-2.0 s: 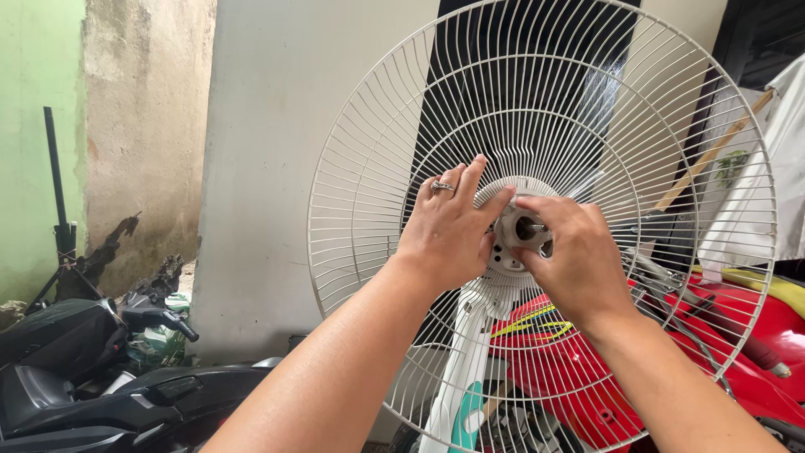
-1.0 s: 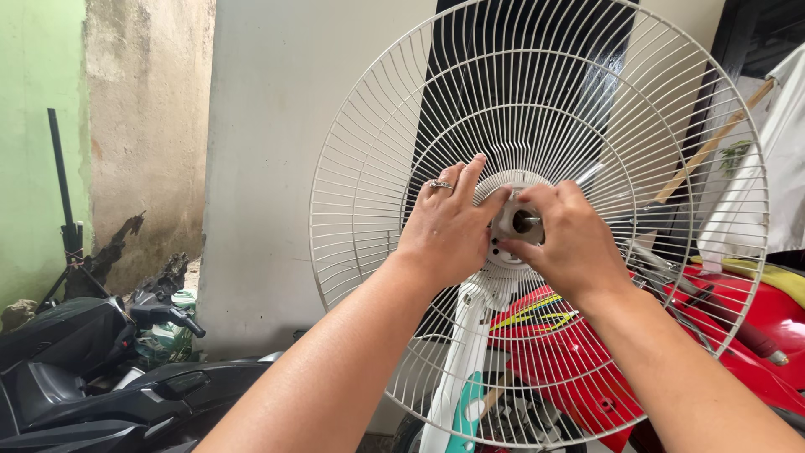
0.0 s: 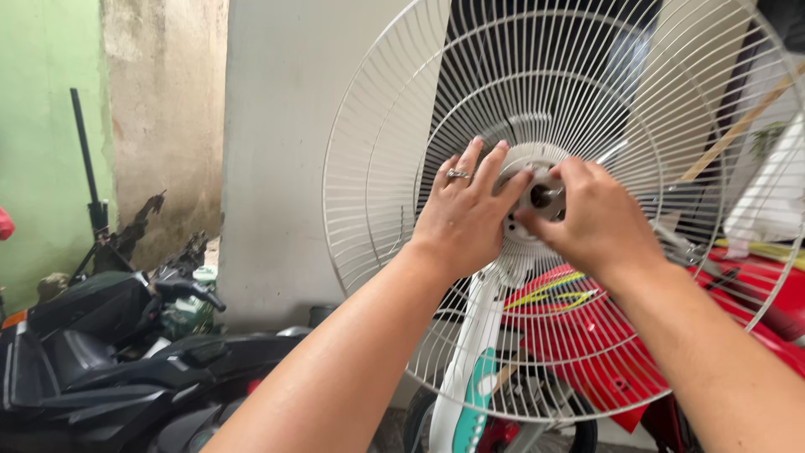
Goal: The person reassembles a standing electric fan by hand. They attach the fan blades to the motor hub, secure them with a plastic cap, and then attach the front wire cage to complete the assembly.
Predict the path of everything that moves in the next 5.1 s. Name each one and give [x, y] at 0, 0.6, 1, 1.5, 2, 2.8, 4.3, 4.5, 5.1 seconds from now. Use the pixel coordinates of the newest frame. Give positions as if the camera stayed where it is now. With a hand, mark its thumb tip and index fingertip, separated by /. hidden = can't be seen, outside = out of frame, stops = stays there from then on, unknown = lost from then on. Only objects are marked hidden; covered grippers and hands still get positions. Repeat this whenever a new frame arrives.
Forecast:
left hand: [490, 221]/[526, 170] [494, 224]/[515, 169] [501, 214]/[509, 164] [497, 219]/[498, 193] [489, 221]/[495, 202] [491, 221]/[495, 191] [492, 232]/[493, 199] [494, 230]/[491, 205] [489, 226]/[486, 209]
right hand: [517, 218]/[556, 178] [524, 223]/[551, 174] [541, 227]/[532, 175] [521, 224]/[558, 183] [513, 218]/[571, 205] [523, 220]/[549, 174] [541, 232]/[562, 174] [541, 234]/[552, 173] [530, 224]/[566, 188]

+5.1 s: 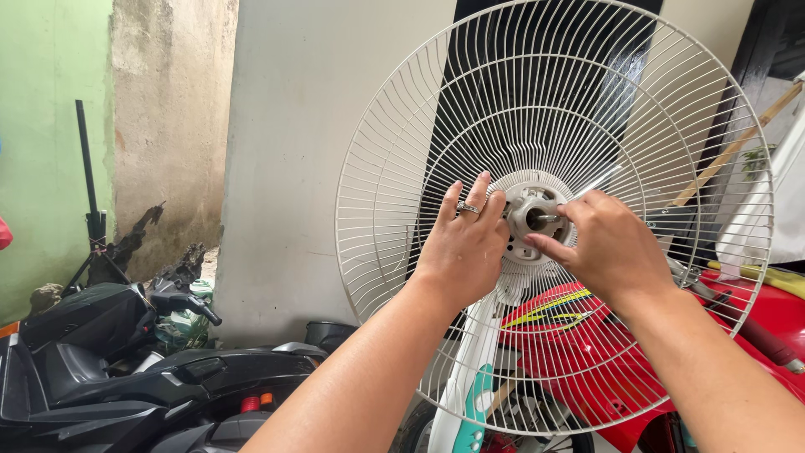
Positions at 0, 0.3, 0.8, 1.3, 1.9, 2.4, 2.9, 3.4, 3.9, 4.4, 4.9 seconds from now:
left hand: [492, 246]/[489, 229] [490, 249]/[492, 227] [495, 244]/[494, 232] [499, 245]/[495, 233] [491, 243]/[486, 238] [481, 250]/[490, 235] [474, 246]/[490, 229] [482, 253]/[496, 224] [501, 272]/[505, 217] [497, 262]/[514, 213] [491, 261]/[514, 205]
right hand: [531, 245]/[565, 212] [521, 257]/[555, 193] [536, 244]/[553, 195] [533, 244]/[554, 202] [519, 233]/[560, 225] [525, 235]/[563, 225] [531, 242]/[552, 196] [555, 263]/[565, 196] [711, 274]/outside [764, 285]/[726, 302] [755, 275]/[718, 293]

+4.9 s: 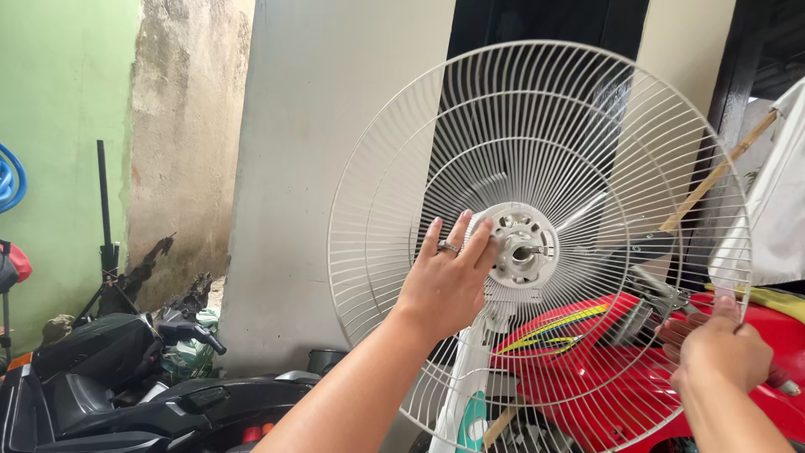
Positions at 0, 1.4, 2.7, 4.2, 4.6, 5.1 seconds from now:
white wire rear fan guard: [528, 247] [516, 246] [512, 243] [520, 249] stops
left hand: [475, 289]/[493, 236] [502, 287]/[499, 223] [504, 285]/[505, 210] [534, 294]/[536, 231] [530, 284]/[528, 226] [532, 279]/[522, 234]
right hand: [730, 299]/[697, 317] [688, 303]/[661, 318] [513, 254]/[518, 239] [539, 255]/[538, 244] stops

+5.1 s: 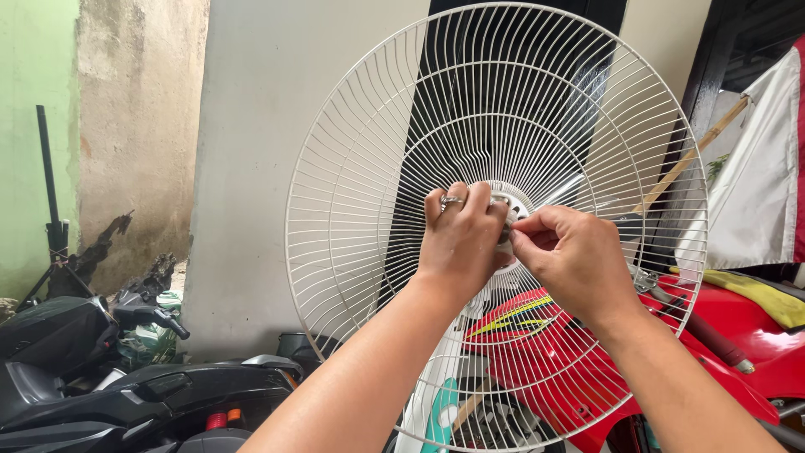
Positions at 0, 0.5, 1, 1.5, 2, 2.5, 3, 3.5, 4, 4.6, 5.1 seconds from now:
left hand: [508, 261]/[498, 214] [521, 262]/[505, 200] [502, 254]/[507, 199] [496, 253]/[506, 195] [489, 265]/[515, 182] [494, 254]/[522, 167] [491, 253]/[498, 162] [490, 275]/[496, 203] [445, 203]/[437, 159] [497, 283]/[473, 225] [527, 249]/[510, 181]

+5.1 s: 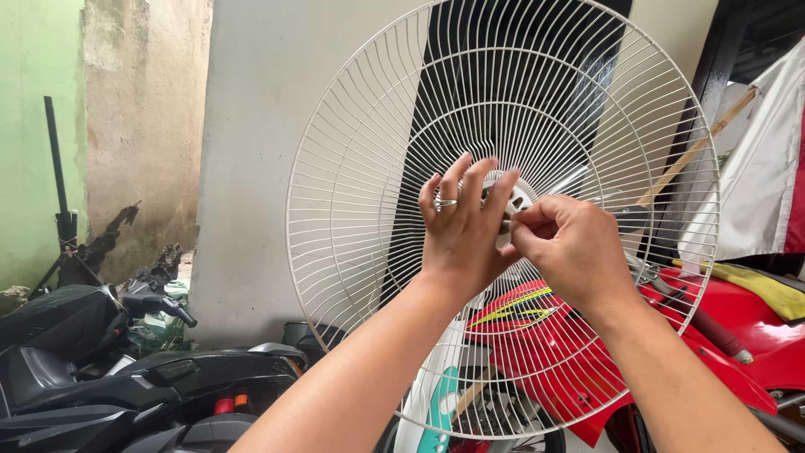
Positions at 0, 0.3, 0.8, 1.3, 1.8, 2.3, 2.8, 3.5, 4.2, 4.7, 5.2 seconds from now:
left hand: [527, 239]/[510, 172] [514, 231]/[507, 217] [503, 237]/[501, 226] [514, 234]/[503, 223] [513, 237]/[505, 225] [514, 230]/[501, 223] [509, 226]/[503, 214] [505, 227]/[502, 210] [502, 225]/[495, 209] stops
right hand: [516, 227]/[515, 222] [547, 213]/[515, 213] [505, 253]/[505, 197] [497, 241]/[522, 209] [498, 244]/[527, 217] [503, 240]/[523, 214] [505, 245]/[509, 206] [504, 230]/[500, 203] [494, 241]/[495, 205] [488, 259]/[517, 236] [498, 228]/[517, 217]

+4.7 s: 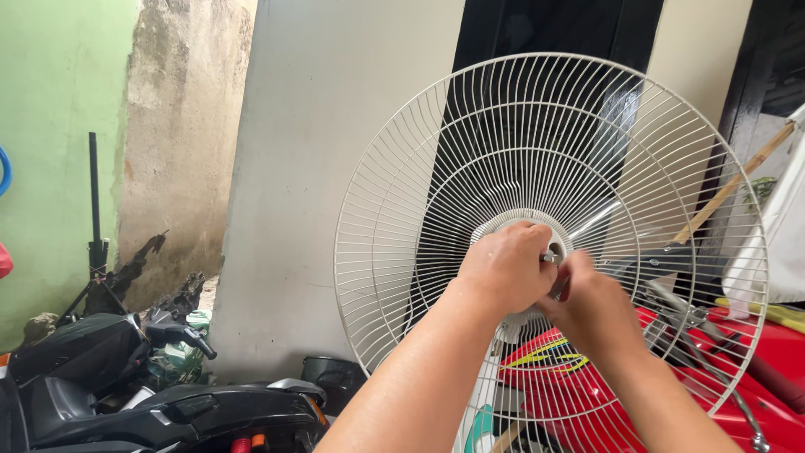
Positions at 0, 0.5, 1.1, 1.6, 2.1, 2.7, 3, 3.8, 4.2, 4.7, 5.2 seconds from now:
right hand: [530, 300]/[560, 276] [540, 268]/[561, 256] [545, 257]/[555, 250] [535, 281]/[541, 242] [532, 290]/[549, 240] [530, 288]/[549, 232] [540, 273]/[546, 239] [540, 269]/[558, 252] [539, 281]/[527, 242] [532, 278]/[552, 239] [532, 274]/[556, 246]

